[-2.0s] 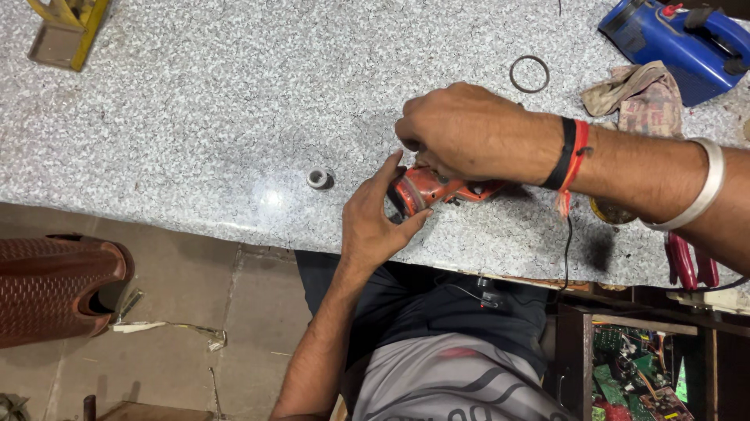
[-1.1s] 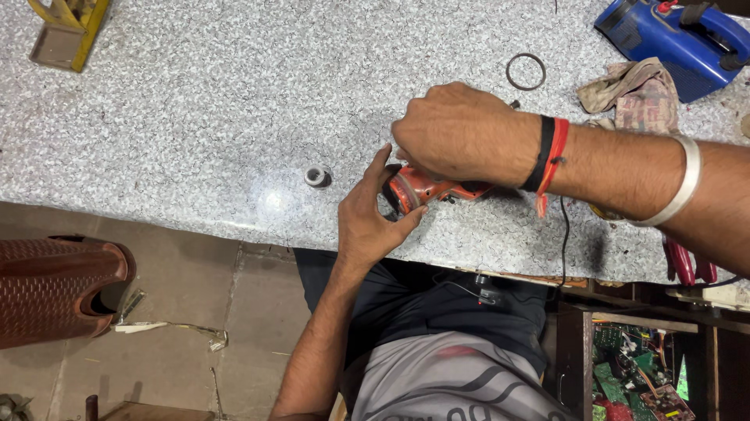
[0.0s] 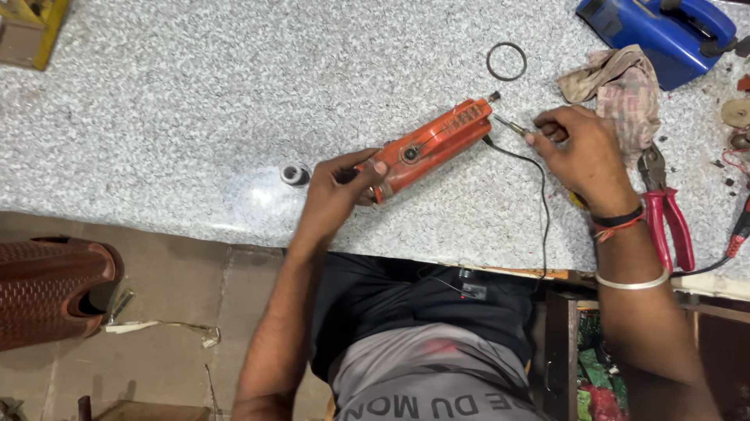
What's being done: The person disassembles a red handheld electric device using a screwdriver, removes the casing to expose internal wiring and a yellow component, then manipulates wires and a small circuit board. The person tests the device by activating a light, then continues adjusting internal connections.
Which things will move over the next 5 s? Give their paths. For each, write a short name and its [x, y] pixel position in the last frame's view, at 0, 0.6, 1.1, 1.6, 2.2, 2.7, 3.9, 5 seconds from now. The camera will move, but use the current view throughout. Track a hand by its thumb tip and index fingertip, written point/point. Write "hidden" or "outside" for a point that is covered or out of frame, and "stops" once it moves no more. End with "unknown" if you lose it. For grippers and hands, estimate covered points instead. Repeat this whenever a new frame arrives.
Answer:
red flashlight body: [427, 147] [458, 143] [466, 143] [472, 149] [472, 146] [468, 138] [473, 142] [447, 142]
clear-handled screwdriver: [521, 131] [537, 140] [560, 123] [543, 146] [527, 154] [517, 152] [517, 164] [563, 103]
left hand: [381, 166]/[380, 153] [445, 148]/[425, 118] [474, 126]/[462, 133] [492, 156]/[475, 156] [498, 159]/[482, 146] [494, 153]/[477, 139] [500, 156]/[478, 151] [454, 116]/[439, 107]
right hand: [529, 141]/[539, 123] [541, 150]/[550, 138] [554, 139]/[571, 130] [554, 151]/[548, 138] [560, 166]/[537, 147] [552, 156]/[519, 137] [539, 193]/[527, 159] [552, 117]/[562, 100]

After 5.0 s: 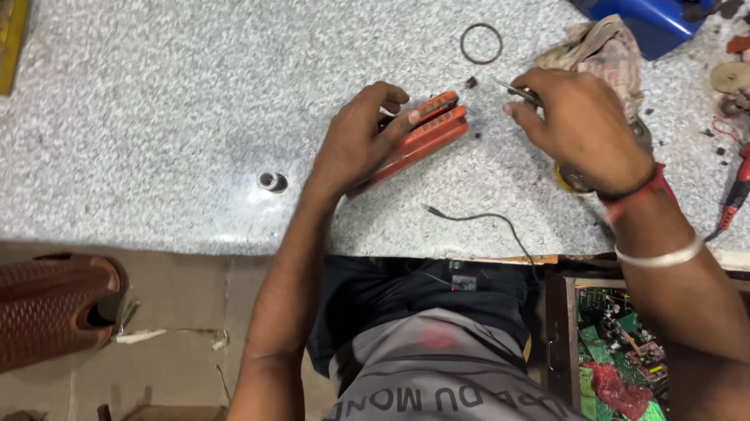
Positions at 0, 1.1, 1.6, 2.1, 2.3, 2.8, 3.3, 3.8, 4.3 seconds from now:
red flashlight body: [410, 143] [386, 137] [383, 130] [379, 122] [399, 110] [427, 97] [433, 97] stops
red casing half with handle: hidden [388, 130] [387, 125] [383, 115] [399, 96] [413, 88] stops
clear-handled screwdriver: [523, 95] hidden hidden hidden [492, 100] [510, 107] [470, 155] [475, 154] [470, 148]
left hand: [413, 118]/[400, 109] [365, 173]/[342, 108] [374, 167]/[343, 116] [368, 153]/[342, 126] [367, 141]/[352, 137] [384, 138]/[400, 142] [400, 146]/[416, 151] [416, 146]/[422, 148] [426, 144]/[427, 144]
right hand: [513, 110]/[522, 91] [405, 170]/[373, 104] [391, 163]/[361, 105] [396, 141]/[373, 73] [465, 113]/[485, 73] [511, 131]/[514, 118] [474, 158]/[472, 150] [467, 160]/[469, 148] [477, 143]/[472, 150]

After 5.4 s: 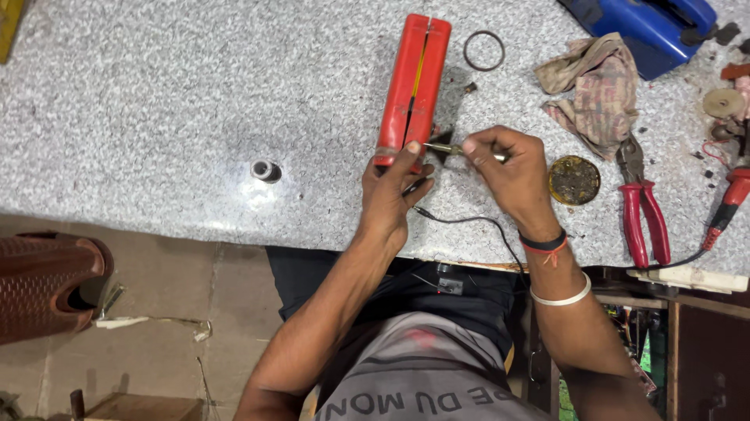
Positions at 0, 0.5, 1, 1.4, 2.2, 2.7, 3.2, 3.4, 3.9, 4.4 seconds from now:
red flashlight body: [423, 94] [438, 123] [415, 137] [405, 122] [407, 109] [389, 112] [385, 122] [387, 124] [391, 119] [405, 100]
red casing half with handle: [404, 89] [434, 109] [413, 133] [439, 86] [517, 52] stops
clear-handled screwdriver: [463, 150] [521, 152] [528, 136] [533, 125] stops
yellow and black battery: hidden hidden hidden [423, 123] [429, 110] [412, 104] [409, 111] [414, 114] [422, 111] [431, 106]
silver lamp reflector: hidden [371, 159] [367, 157] [368, 147] [358, 127] [357, 122] [358, 127] [362, 128] [362, 129] [369, 121]
small black toggle switch: hidden hidden hidden hidden [383, 94] [382, 89] [380, 92] [387, 99] [402, 101] [407, 99]
left hand: [413, 147]/[409, 146] [417, 160]/[383, 132] [408, 169]/[372, 123] [395, 164]/[366, 118] [376, 153]/[362, 96] [376, 143]/[367, 93] [377, 147]/[374, 100] [379, 148]/[378, 99] [384, 152]/[380, 94] [411, 118]/[395, 91]
right hand: [463, 144]/[466, 144] [521, 159]/[531, 144] [411, 181]/[371, 122] [434, 131]/[400, 59] [433, 140]/[434, 80] [400, 89]/[388, 74] [390, 100]/[377, 78] [393, 109]/[383, 92] [408, 92]/[412, 87] [415, 89]/[415, 84]

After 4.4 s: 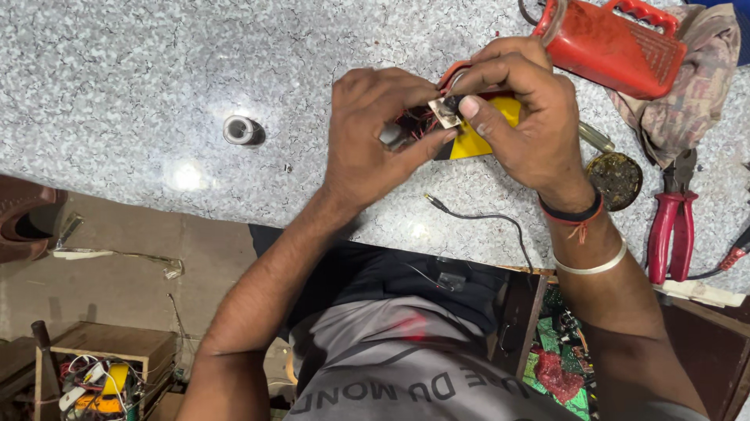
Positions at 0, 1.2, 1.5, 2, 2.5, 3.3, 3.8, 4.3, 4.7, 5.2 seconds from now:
red flashlight body: [443, 105] [450, 110] [460, 101] [472, 108] [471, 114] [458, 105] [458, 105] [474, 121] [481, 120] [482, 119]
yellow and black battery: [480, 129] [487, 122] [511, 133] [493, 180] [488, 186] [497, 183] [496, 179] [518, 175] stops
silver lamp reflector: [393, 133] [395, 136] [395, 131] [405, 135] [407, 145] [410, 163] [405, 158] [413, 174] stops
small black toggle switch: [448, 109] [396, 66] [384, 60] [401, 69] [411, 87] [418, 115] stops
left hand: [450, 138]/[434, 98] [394, 88]/[401, 73] [384, 83]/[392, 71] [403, 90]/[399, 70] [407, 104]/[401, 74] [420, 184]/[407, 133] [419, 182]/[403, 127] [418, 193]/[410, 142] [423, 192]/[417, 143] [420, 192]/[416, 143]
right hand: [464, 103]/[464, 93] [487, 153]/[511, 96] [512, 164]/[552, 111] [498, 207]/[523, 196] [489, 216]/[506, 176] [462, 212]/[502, 165] [463, 188]/[493, 161] [483, 214]/[529, 161] [480, 208]/[519, 152] [487, 213]/[514, 156]

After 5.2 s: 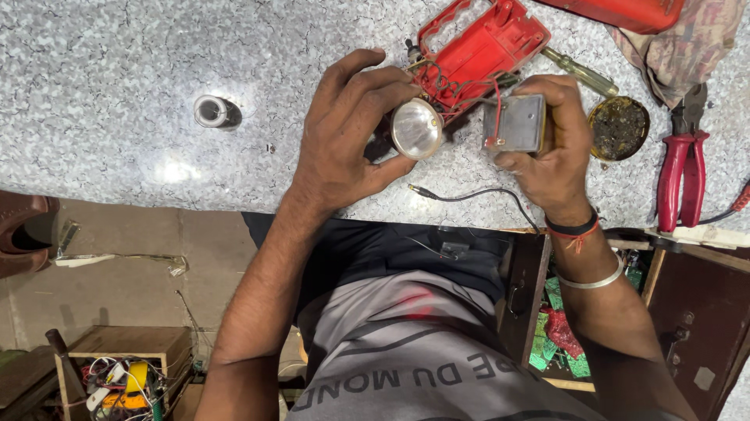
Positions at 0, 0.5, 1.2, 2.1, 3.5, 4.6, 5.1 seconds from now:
red flashlight body: [480, 58] [482, 53] [466, 50] [520, 54] [588, 3] stops
yellow and black battery: [517, 124] [522, 118] [518, 125] [525, 137] [525, 137] [537, 130] [550, 135]
silver lamp reflector: [416, 129] [413, 130] [418, 137] [478, 102] [479, 93] [467, 95] hidden
small green circuit board: hidden hidden hidden [525, 88] [555, 72] [576, 39] hidden
left hand: [419, 148]/[410, 91] [420, 148]/[405, 90] [425, 153]/[412, 96] [478, 145]/[486, 56] [488, 139]/[472, 111] [549, 79]/[567, 25] [550, 144]/[569, 113]
right hand: [494, 163]/[518, 99] [523, 146]/[525, 88] [550, 121]/[512, 88] [534, 95]/[535, 83] [568, 79]/[572, 60] [589, 135]/[588, 108] [557, 161]/[571, 129]

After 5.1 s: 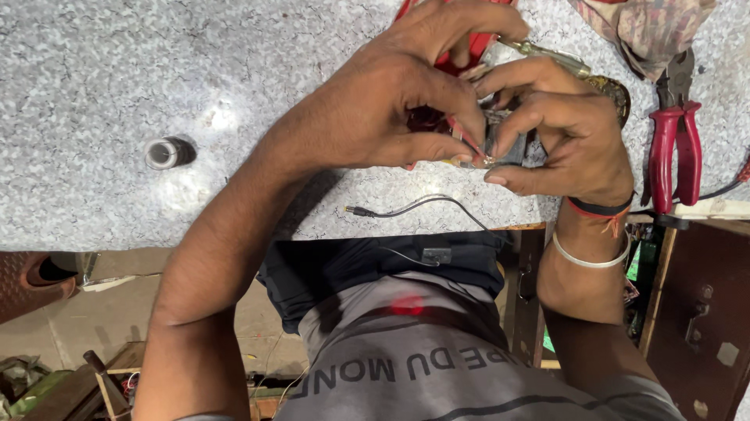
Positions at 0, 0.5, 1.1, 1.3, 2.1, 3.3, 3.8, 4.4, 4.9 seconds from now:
yellow and black battery: [498, 143] [496, 134] [498, 133] [498, 131] [482, 129] stops
silver lamp reflector: hidden hidden hidden hidden [371, 116] [389, 142] [380, 115] hidden hidden
small green circuit board: hidden hidden hidden hidden [459, 73] [484, 68] [481, 64] [478, 57] [483, 49]
left hand: [467, 174]/[479, 142] [482, 143]/[462, 128] [483, 145]/[459, 130] [478, 138]/[454, 129] [344, 116]/[375, 67] [362, 135]/[365, 116] [356, 88]/[362, 47] [441, 97]/[435, 81] [438, 88]/[441, 68]
right hand: [487, 184]/[497, 150] [487, 163]/[497, 124] [493, 161]/[507, 114] [490, 159]/[504, 109] [491, 160]/[505, 119] [478, 82]/[476, 59] [489, 67]/[481, 49] [481, 56]/[485, 45] [492, 50]/[496, 23]

